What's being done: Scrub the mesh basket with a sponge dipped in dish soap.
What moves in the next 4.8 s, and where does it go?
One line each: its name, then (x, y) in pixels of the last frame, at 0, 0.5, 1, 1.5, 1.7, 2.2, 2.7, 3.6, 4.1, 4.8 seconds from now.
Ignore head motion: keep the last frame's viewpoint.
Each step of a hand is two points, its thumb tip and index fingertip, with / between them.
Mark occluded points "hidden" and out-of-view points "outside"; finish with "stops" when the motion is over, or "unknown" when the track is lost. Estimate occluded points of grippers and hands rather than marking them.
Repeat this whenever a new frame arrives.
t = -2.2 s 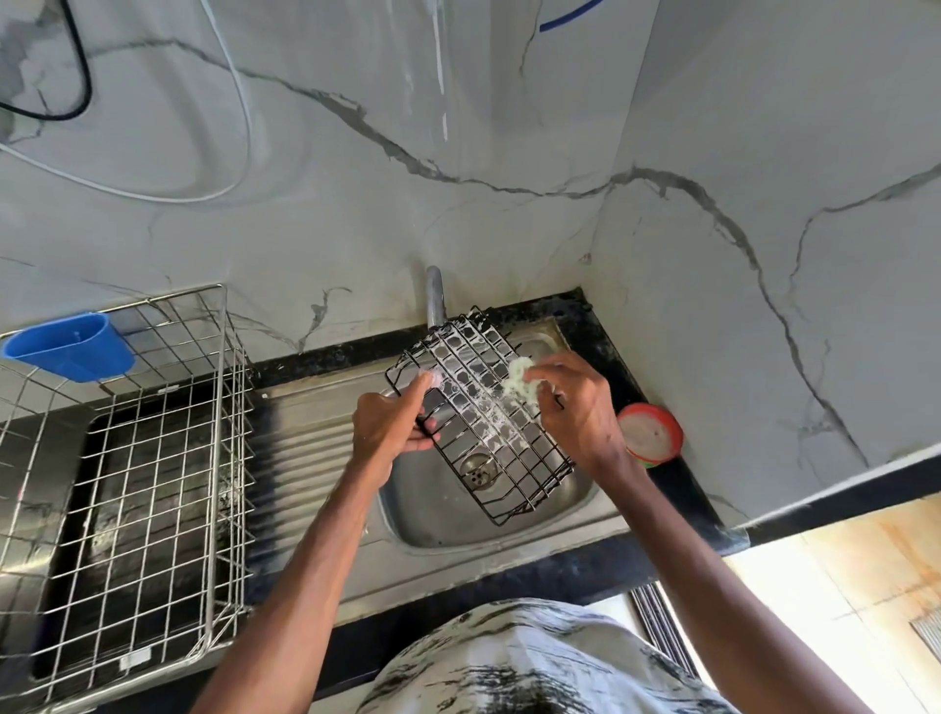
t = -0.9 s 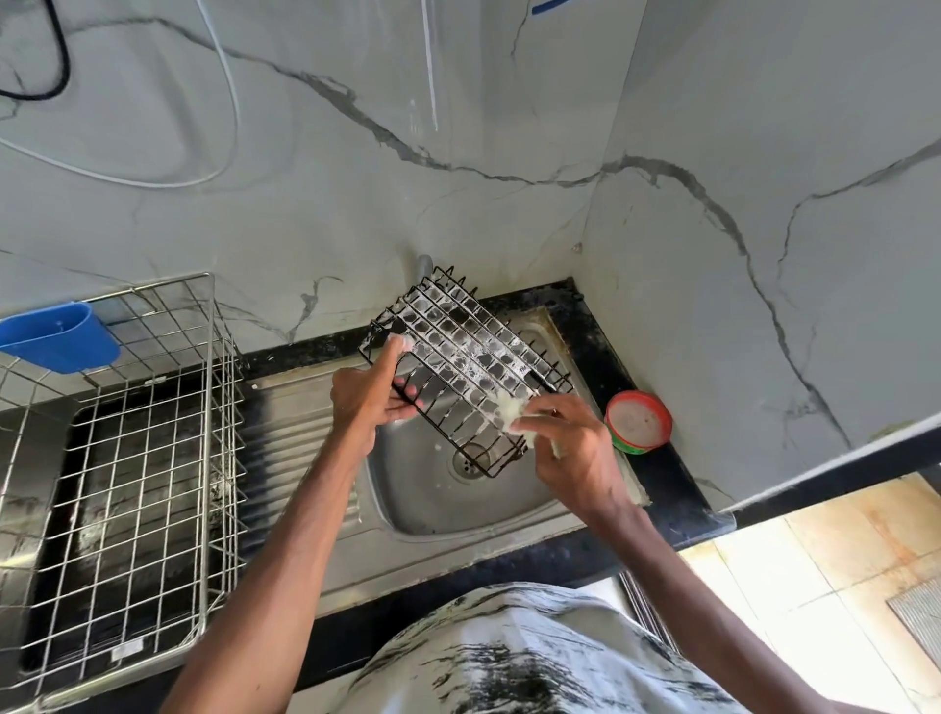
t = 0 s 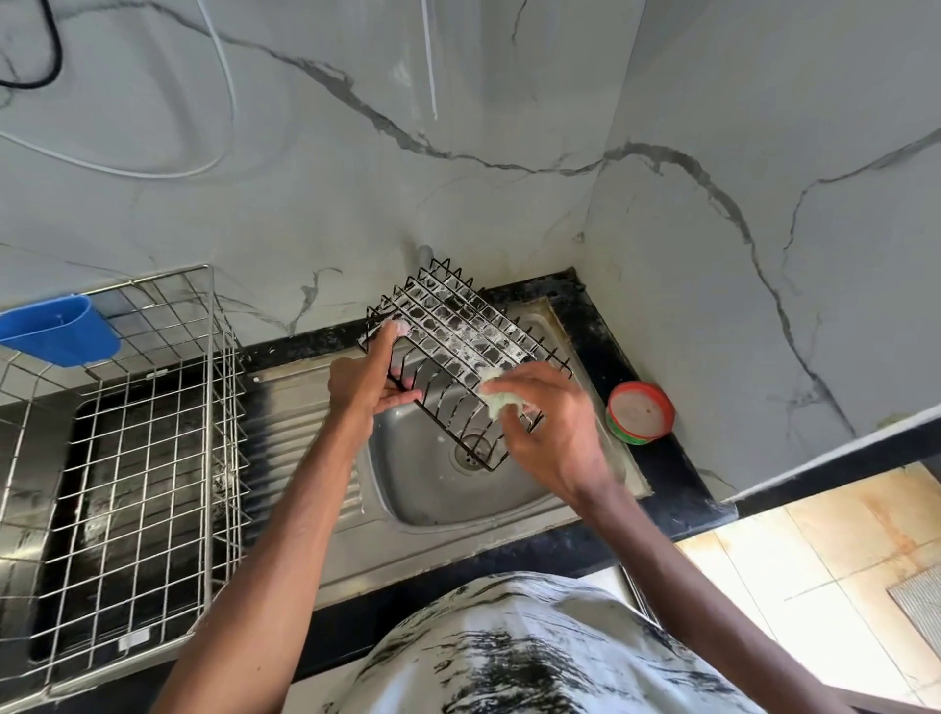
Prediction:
small black wire basket: (465, 362) (461, 357) (480, 385) (462, 362) (470, 375) (461, 359) (481, 381) (482, 389) (474, 403) (471, 414)
pale green soapy sponge: (498, 396) (513, 404) (494, 382) (555, 380) (525, 375) (554, 397) (542, 354) (529, 371) (494, 386) (495, 377)
left hand: (399, 321)/(402, 333) (385, 322)/(391, 341) (431, 330)/(422, 362) (392, 325)/(407, 363) (415, 333)/(420, 366) (404, 335)/(404, 353) (468, 393)/(434, 382) (455, 430)/(430, 390) (462, 379)/(437, 390) (458, 421)/(447, 422)
right hand: (514, 404)/(490, 382) (547, 420)/(523, 408) (517, 392)/(481, 385) (578, 415)/(558, 386) (548, 400)/(524, 377) (583, 423)/(562, 387) (554, 359)/(554, 329) (529, 366)/(509, 358) (497, 386)/(467, 381) (484, 366)/(479, 357)

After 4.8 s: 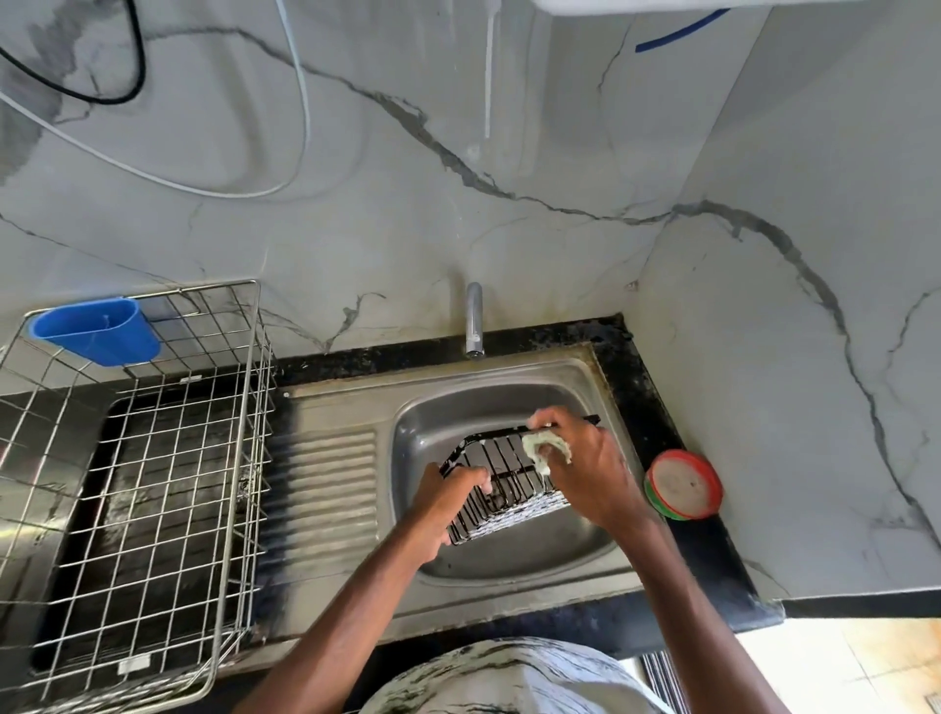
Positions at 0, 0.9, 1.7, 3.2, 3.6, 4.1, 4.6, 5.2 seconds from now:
small black wire basket: (510, 480) (516, 484) (514, 476) (516, 467) (520, 469) (508, 476) (514, 461) (529, 464)
pale green soapy sponge: (543, 448) (573, 424) (575, 413) (497, 469) (489, 450) (543, 448) (578, 440) (606, 432)
left hand: (496, 488)/(483, 484) (501, 491)/(478, 487) (487, 479)/(473, 482) (483, 449)/(461, 464) (486, 455)/(462, 464) (483, 467)/(465, 472) (478, 461)/(465, 462) (488, 455)/(479, 460)
right hand: (533, 435)/(528, 422) (585, 431)/(568, 416) (605, 424)/(578, 402) (517, 479)/(486, 468) (510, 449)/(481, 433) (572, 451)/(553, 434) (616, 458)/(591, 437) (637, 452)/(618, 427)

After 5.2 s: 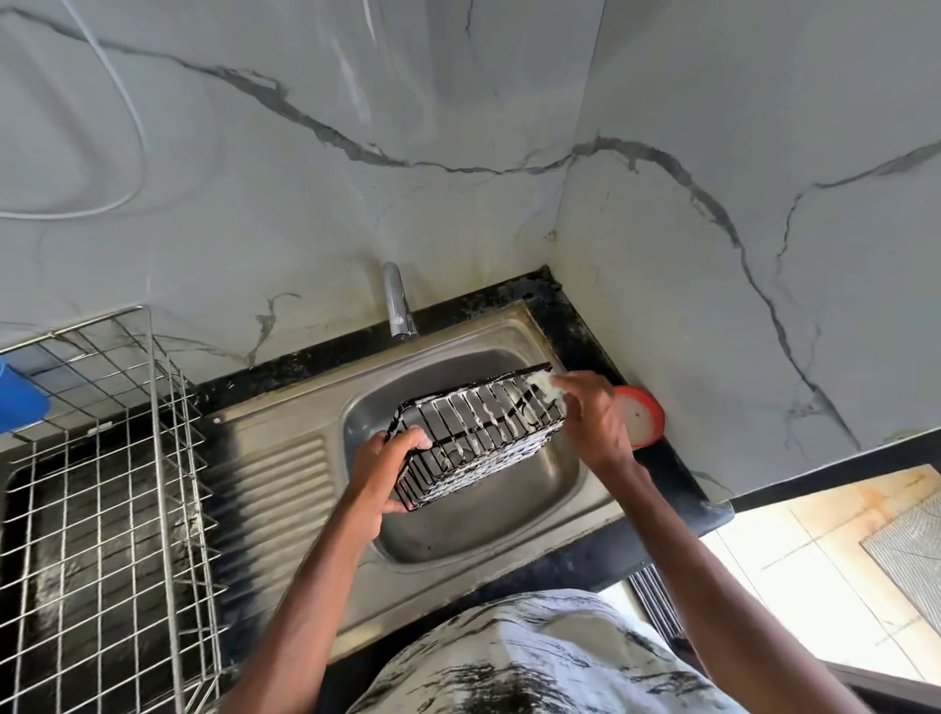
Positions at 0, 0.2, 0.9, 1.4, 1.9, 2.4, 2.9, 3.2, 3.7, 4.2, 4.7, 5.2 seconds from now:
small black wire basket: (475, 436) (471, 433) (473, 444) (473, 440) (462, 423) (485, 454) (463, 465) (470, 471) (459, 462) (472, 447) (465, 451) (467, 456)
pale green soapy sponge: (545, 386) (526, 384) (494, 380) (562, 388) (515, 348) (462, 384) (445, 401) (442, 420) (462, 393) (499, 389) (490, 393) (507, 393)
left hand: (431, 437)/(425, 443) (429, 435)/(425, 443) (445, 446)/(433, 445) (409, 437)/(405, 445) (363, 451)/(396, 441) (459, 412)/(448, 427) (456, 421)/(449, 425) (454, 430)/(452, 439) (450, 434)/(452, 446) (452, 446)/(441, 440) (456, 442)/(427, 432) (452, 441)/(436, 439)
right hand: (578, 398)/(556, 379) (557, 403)/(530, 387) (529, 386)/(505, 375) (573, 409)/(565, 393) (525, 361)/(519, 343) (478, 391)/(464, 369) (451, 408)/(442, 394) (450, 425)/(441, 411) (490, 390)/(465, 378) (533, 392)/(505, 376) (514, 391)/(482, 378) (530, 392)/(503, 375)

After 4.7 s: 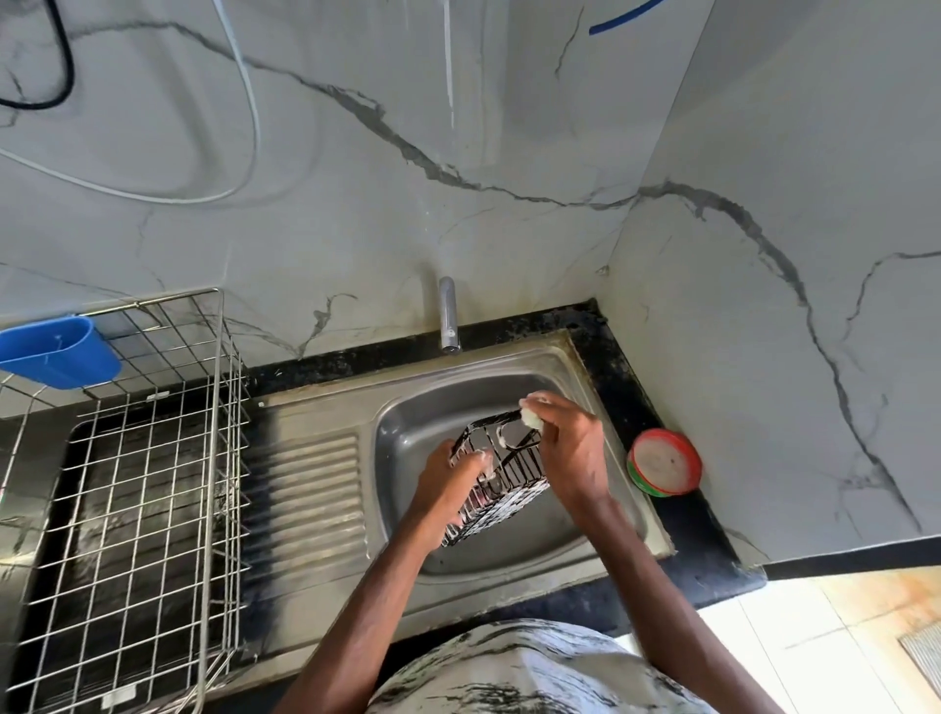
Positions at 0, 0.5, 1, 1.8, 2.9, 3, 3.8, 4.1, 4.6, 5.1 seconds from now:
small black wire basket: (500, 470) (501, 475) (491, 462) (482, 456) (495, 466) (498, 461) (477, 458) (476, 469) (489, 471) (499, 461)
pale green soapy sponge: (532, 417) (548, 419) (479, 438) (485, 435) (504, 402) (539, 394) (500, 406) (483, 426) (487, 425) (443, 431)
left hand: (494, 459)/(463, 446) (489, 457)/(472, 454) (470, 453)/(470, 454) (459, 440)/(463, 449) (479, 448)/(469, 450) (473, 448)/(469, 454) (422, 438)/(429, 444) (473, 447)/(410, 437) (464, 468)/(441, 467) (456, 464)/(438, 460)
right hand: (556, 418)/(526, 400) (571, 421)/(546, 400) (521, 459)/(482, 436) (526, 450)/(491, 429) (545, 405)/(513, 391) (578, 407)/(548, 383) (513, 428)/(496, 414) (500, 451)/(477, 429) (504, 430)/(489, 416) (480, 435)/(443, 404)

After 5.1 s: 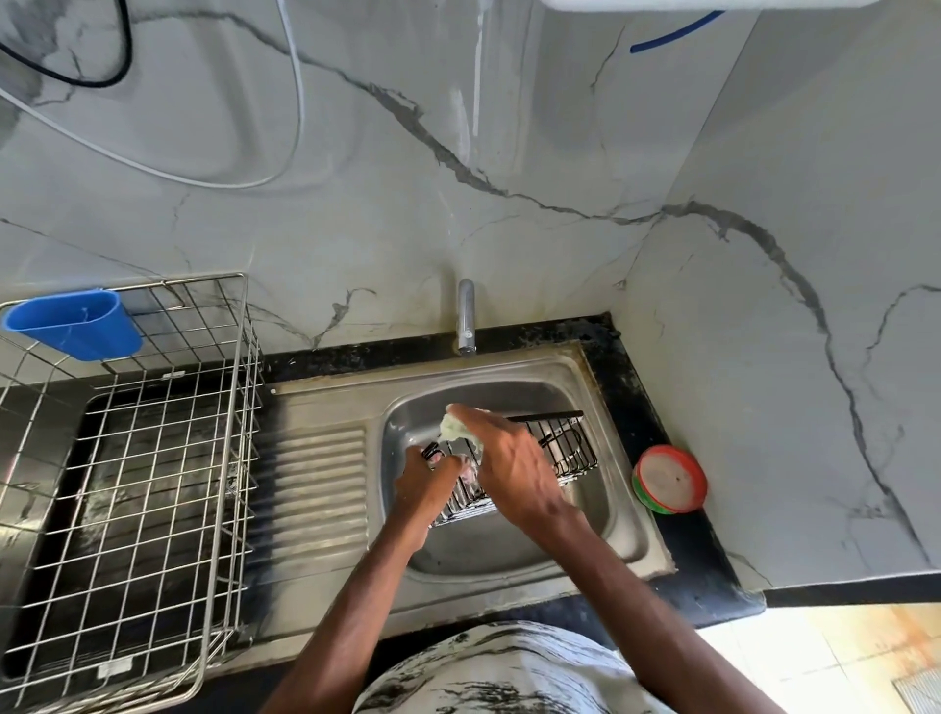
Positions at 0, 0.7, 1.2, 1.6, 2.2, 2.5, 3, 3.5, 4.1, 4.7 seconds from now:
small black wire basket: (507, 464) (493, 465) (485, 463) (480, 457) (469, 449) (473, 451) (477, 471) (467, 473) (466, 460) (455, 452)
pale green soapy sponge: (457, 428) (547, 418) (526, 417) (544, 408) (473, 423) (469, 426) (483, 446) (471, 446) (440, 429) (514, 403)
left hand: (465, 463)/(446, 459) (462, 462)/(447, 467) (456, 463)/(444, 460) (441, 443)/(437, 446) (435, 450)/(439, 459) (436, 451)/(435, 455) (441, 465)/(420, 450) (435, 473)/(419, 449) (434, 448)/(409, 444) (417, 460)/(420, 455)
right hand: (493, 435)/(458, 402) (573, 417)/(546, 403) (541, 407)/(519, 403) (566, 415)/(543, 393) (504, 448)/(469, 421) (506, 464)/(469, 417) (509, 457)/(491, 428) (487, 457)/(478, 432) (462, 426)/(435, 407) (543, 406)/(516, 385)

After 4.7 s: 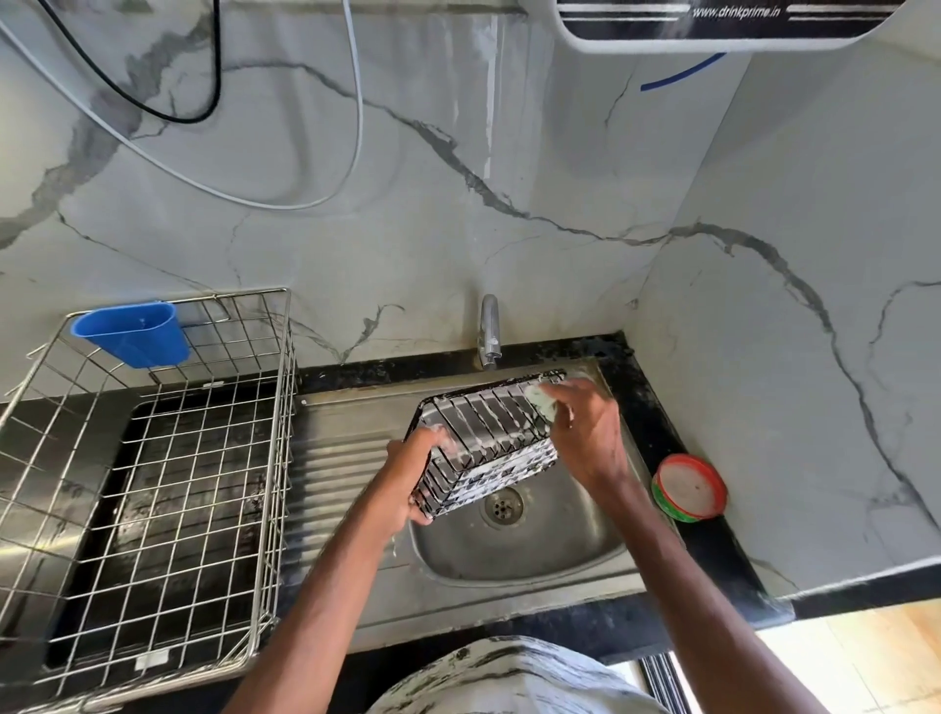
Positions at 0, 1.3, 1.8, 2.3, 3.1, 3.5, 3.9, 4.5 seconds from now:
small black wire basket: (487, 443) (495, 447) (474, 424) (514, 432) (501, 447) (503, 450) (493, 448) (469, 438)
pale green soapy sponge: (541, 399) (583, 400) (572, 382) (504, 396) (524, 409) (551, 397) (558, 407) (532, 407)
left hand: (453, 448)/(453, 448) (430, 449)/(433, 459) (404, 452)/(418, 433) (459, 431)/(470, 448) (474, 470)/(473, 457) (477, 476)/(457, 432) (462, 474)/(450, 431) (435, 460)/(429, 427)
right hand: (568, 402)/(542, 381) (593, 408)/(592, 389) (572, 391)/(572, 376) (514, 402)/(503, 380) (548, 417)/(530, 397) (567, 409)/(559, 389) (579, 419)/(571, 398) (554, 415)/(543, 393)

